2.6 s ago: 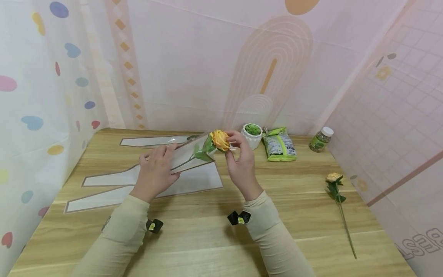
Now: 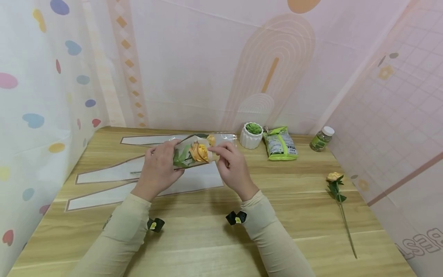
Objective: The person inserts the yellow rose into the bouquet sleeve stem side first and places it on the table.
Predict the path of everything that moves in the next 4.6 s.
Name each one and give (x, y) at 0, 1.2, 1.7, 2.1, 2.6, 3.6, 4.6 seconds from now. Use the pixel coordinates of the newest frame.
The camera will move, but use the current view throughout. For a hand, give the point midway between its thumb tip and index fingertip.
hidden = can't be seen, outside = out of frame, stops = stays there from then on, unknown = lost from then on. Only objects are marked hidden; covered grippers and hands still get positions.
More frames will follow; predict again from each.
yellow rose: (184, 158) (186, 162) (188, 162) (201, 152) stops
clear bouquet sleeve: (156, 163) (156, 161) (155, 162) (170, 151) (161, 150) (152, 151) (152, 151)
left hand: (173, 155) (174, 160) (174, 160) (169, 158) (172, 181) (174, 194) (177, 191)
right hand: (205, 152) (196, 153) (200, 155) (210, 150) (210, 150) (215, 175) (211, 175)

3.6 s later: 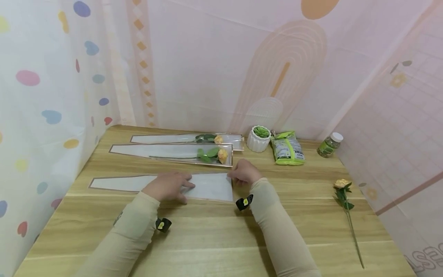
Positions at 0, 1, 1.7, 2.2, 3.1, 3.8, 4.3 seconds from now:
clear bouquet sleeve: (173, 185) (175, 190) (174, 186) (174, 190) (166, 186) (164, 162) (164, 164)
left hand: (181, 193) (185, 190) (191, 173) (200, 175) (196, 169) (190, 162) (188, 164)
right hand: (221, 177) (218, 176) (211, 160) (203, 157) (209, 148) (204, 157) (201, 162)

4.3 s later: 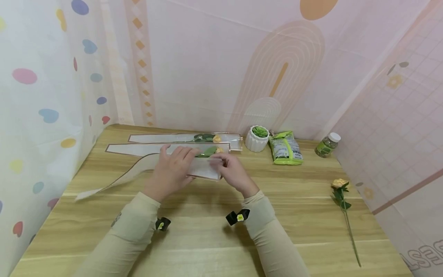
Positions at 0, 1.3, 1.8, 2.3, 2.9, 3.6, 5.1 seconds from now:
clear bouquet sleeve: (163, 164) (169, 161) (177, 160) (179, 159) (181, 165) (170, 161) (170, 158)
left hand: (187, 163) (175, 156) (170, 157) (159, 155) (185, 162) (173, 155) (181, 160)
right hand: (200, 162) (205, 166) (209, 158) (216, 159) (207, 157) (207, 156) (200, 151)

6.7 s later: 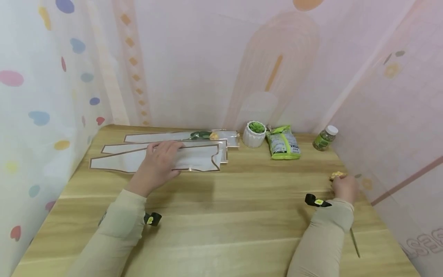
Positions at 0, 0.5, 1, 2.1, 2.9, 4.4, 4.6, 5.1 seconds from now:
yellow rose: (343, 194) (346, 183) (348, 175) (348, 149) (338, 143) (297, 131) (295, 131) (289, 131)

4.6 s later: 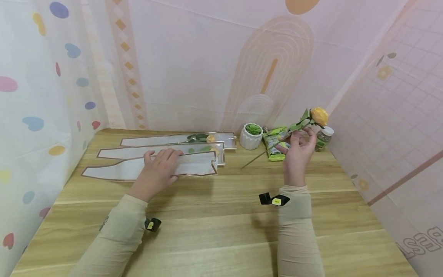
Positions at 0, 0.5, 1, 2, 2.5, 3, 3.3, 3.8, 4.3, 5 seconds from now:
yellow rose: (291, 134) (285, 133) (278, 134) (242, 138) (222, 142) (214, 147) (216, 144) (209, 148) (196, 155) (190, 160)
left hand: (171, 165) (171, 166) (172, 165) (171, 162) (172, 160) (172, 159) (168, 157) (166, 158) (167, 157) (174, 159)
right hand: (288, 128) (283, 130) (276, 131) (239, 133) (221, 138) (211, 145) (215, 142) (221, 136) (206, 141) (199, 145)

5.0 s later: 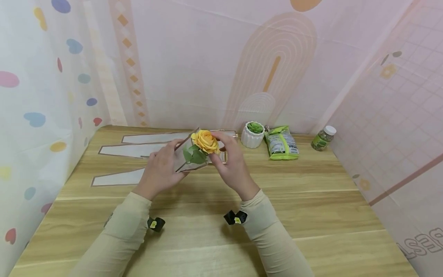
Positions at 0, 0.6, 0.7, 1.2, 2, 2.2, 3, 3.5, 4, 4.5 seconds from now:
yellow rose: (192, 157) (192, 156) (192, 156) (189, 159) (187, 163) stops
right hand: (201, 142) (201, 147) (202, 148) (201, 151) (193, 155) (191, 155) (189, 156) (184, 163) (189, 159) (183, 158)

